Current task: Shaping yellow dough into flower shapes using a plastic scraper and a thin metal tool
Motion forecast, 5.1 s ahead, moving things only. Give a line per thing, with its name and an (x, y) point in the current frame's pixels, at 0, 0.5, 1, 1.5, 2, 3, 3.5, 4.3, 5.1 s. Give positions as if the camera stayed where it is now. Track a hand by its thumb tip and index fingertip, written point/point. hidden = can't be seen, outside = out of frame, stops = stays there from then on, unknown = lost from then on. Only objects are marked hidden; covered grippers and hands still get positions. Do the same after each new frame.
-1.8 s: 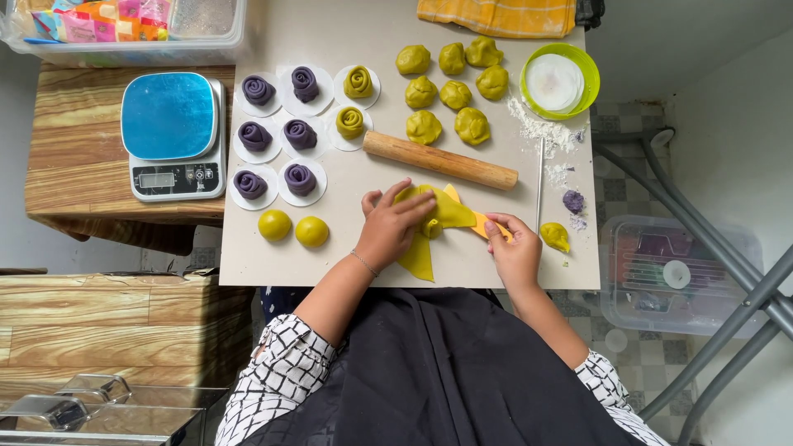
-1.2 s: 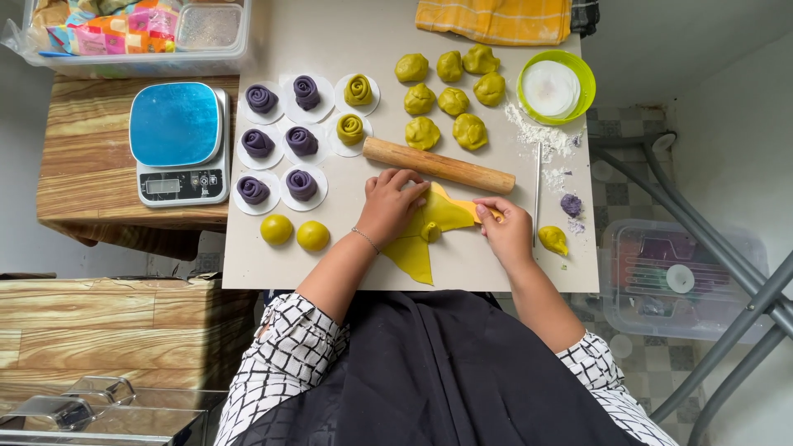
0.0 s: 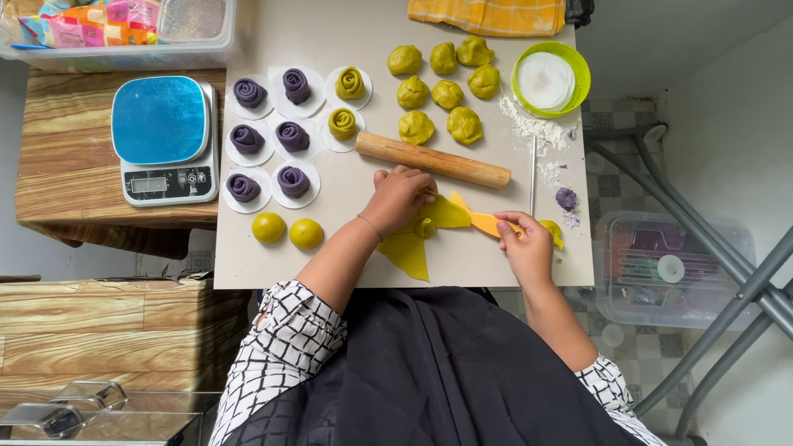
orange plastic scraper: (481, 222) (489, 232) (491, 240) (517, 239) (504, 237) (470, 285) (490, 199) (431, 153) (477, 282)
left hand: (430, 200)/(430, 195) (444, 203)/(442, 197) (452, 201)/(450, 198) (451, 200)/(453, 191) (433, 172)/(446, 170) (378, 251)/(387, 237) (369, 247)/(372, 232) (366, 240)/(367, 224) (392, 252)/(374, 214)
right hand: (500, 221)/(496, 214) (507, 234)/(506, 226) (509, 244)/(506, 239) (538, 249)/(540, 242) (526, 245)/(524, 240) (492, 289)/(489, 284) (516, 193)/(510, 188) (452, 126)/(450, 127) (494, 281)/(505, 282)

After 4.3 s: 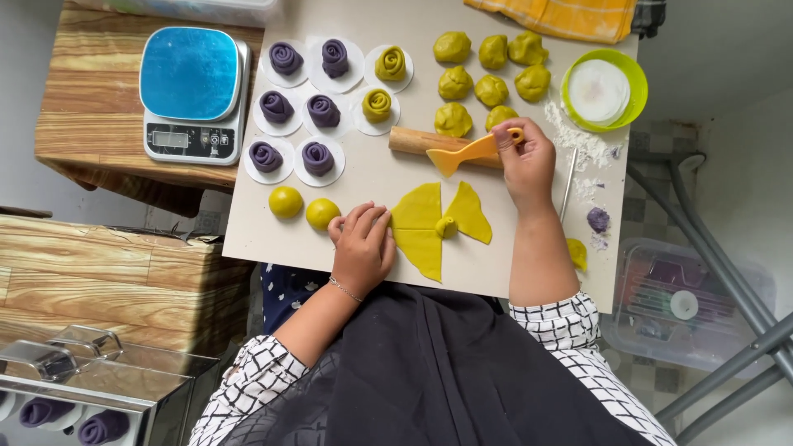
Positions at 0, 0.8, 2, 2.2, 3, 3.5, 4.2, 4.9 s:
orange plastic scraper: (471, 151) (494, 297) (448, 295) (444, 293) (444, 290) (434, 289) (434, 288) (451, 295)
left hand: (387, 231)/(390, 214) (412, 247)/(400, 205) (417, 255)/(396, 203) (421, 258)/(396, 203) (422, 259)/(393, 201) (381, 236)/(384, 203) (375, 250)/(393, 213) (413, 252)/(409, 232)
right hand: (499, 126)/(496, 126) (514, 294)/(524, 296) (461, 286)/(465, 295) (457, 283)/(461, 292) (459, 281)/(460, 281) (446, 289)/(449, 285) (449, 285)/(450, 281) (470, 293)/(467, 288)

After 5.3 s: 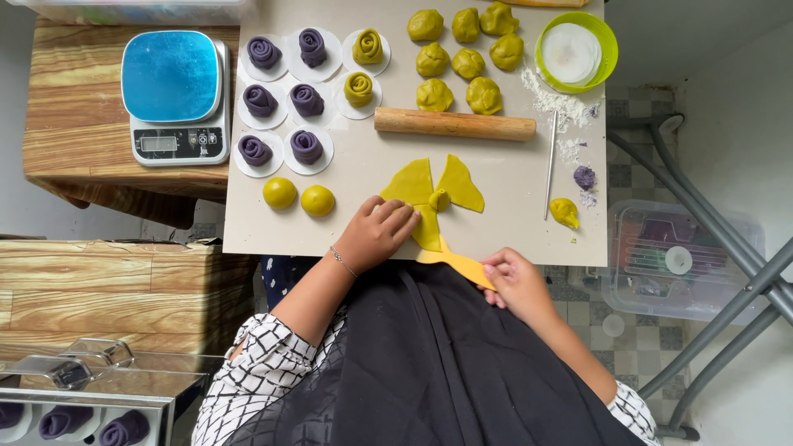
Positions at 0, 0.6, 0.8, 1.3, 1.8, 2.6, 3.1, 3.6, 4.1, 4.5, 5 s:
orange plastic scraper: (462, 264) (526, 190) stops
left hand: (413, 220)/(416, 216) (411, 222)/(414, 222) (413, 224)/(413, 223) (413, 225)/(410, 221) (405, 219)/(405, 217) (398, 217)/(403, 212) (411, 233)/(414, 231) (432, 245)/(431, 246) (405, 240)/(406, 242) (391, 243)/(395, 243) (433, 253)/(440, 222)
right hand: (487, 267)/(482, 262) (539, 215)/(553, 209) (491, 216)/(504, 207) (409, 236)/(421, 217) (432, 244)/(431, 238) (459, 240)/(449, 231) (469, 246)/(458, 236) (470, 244)/(463, 237) (463, 251)/(453, 243) (461, 255)/(453, 250) (451, 273)/(442, 245)

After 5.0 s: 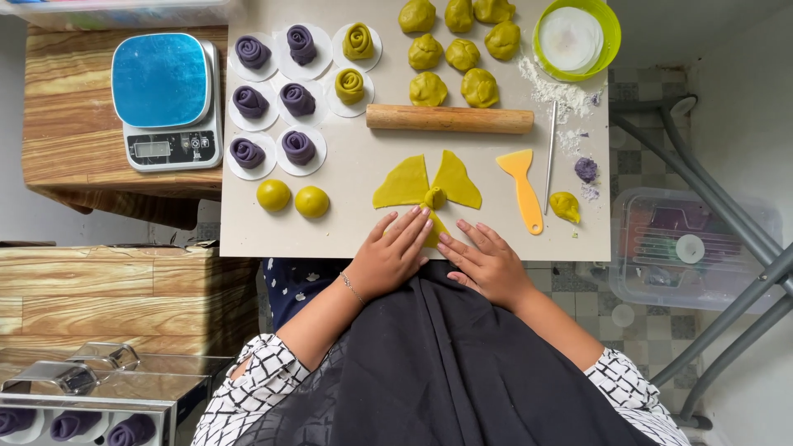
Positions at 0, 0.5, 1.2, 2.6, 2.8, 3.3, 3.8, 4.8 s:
thin metal rod: (550, 157) (550, 157) (562, 145) (432, 210) (432, 211) (430, 215) (431, 217) (429, 222)
left hand: (428, 253)/(434, 221) (437, 259)/(444, 229) (432, 268)/(447, 247) (421, 248)/(419, 204) (417, 247)/(418, 207) (411, 245)/(415, 215) (419, 251)/(421, 209) (423, 253)/(421, 212)
right hand: (447, 273)/(437, 245) (463, 269)/(458, 249) (559, 170)/(561, 174) (461, 221)/(449, 213) (467, 224)/(447, 215) (465, 227)/(447, 223) (464, 227)/(443, 217) (463, 232)/(444, 224)

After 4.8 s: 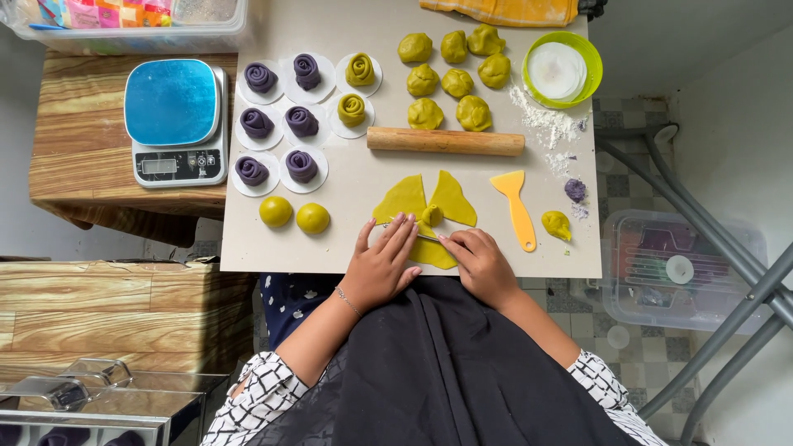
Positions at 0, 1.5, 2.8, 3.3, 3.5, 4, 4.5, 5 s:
thin metal rod: (428, 238) (428, 245) (428, 259) (427, 264) (431, 261) (406, 196) (421, 205) (421, 205)
left hand: (422, 268)/(420, 229) (411, 273)/(411, 237) (407, 287)/(412, 258) (405, 291)/(409, 266) (404, 285)/(409, 256) (401, 254)/(398, 223) (400, 263)/(405, 239) (399, 258)/(406, 238)
right hand: (460, 248)/(441, 240) (461, 253)/(443, 251) (465, 264)/(452, 260) (464, 277)/(450, 269) (477, 261)/(461, 256) (446, 165)/(433, 178) (449, 170)/(441, 186) (450, 175)/(441, 189)

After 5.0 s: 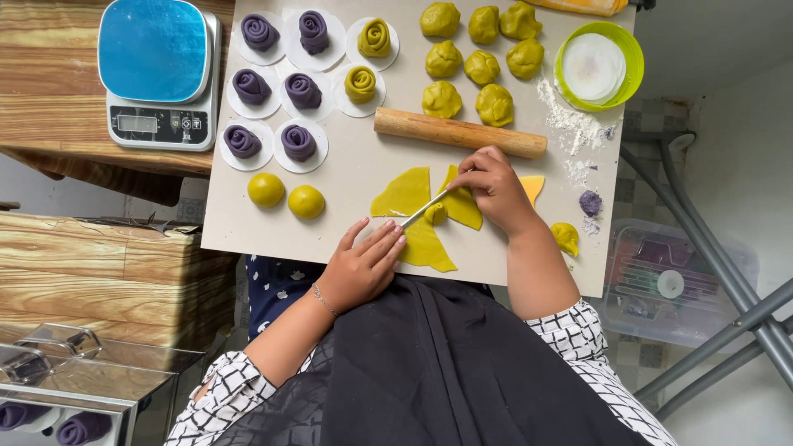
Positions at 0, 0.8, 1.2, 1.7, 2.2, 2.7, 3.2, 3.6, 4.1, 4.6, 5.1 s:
left hand: (396, 259)/(407, 239) (393, 233)/(410, 225) (393, 235)/(410, 225) (392, 237)/(410, 224) (394, 238)/(411, 221) (387, 235)/(409, 223) (389, 237)/(407, 221) stops
right hand: (463, 174)/(450, 188) (456, 171)/(446, 186) (454, 174)/(445, 188) (461, 179)/(442, 187) (455, 174)/(441, 183) (450, 173)/(442, 186) (450, 179)/(443, 190) (448, 174)/(443, 187) (449, 180)/(440, 186) stops

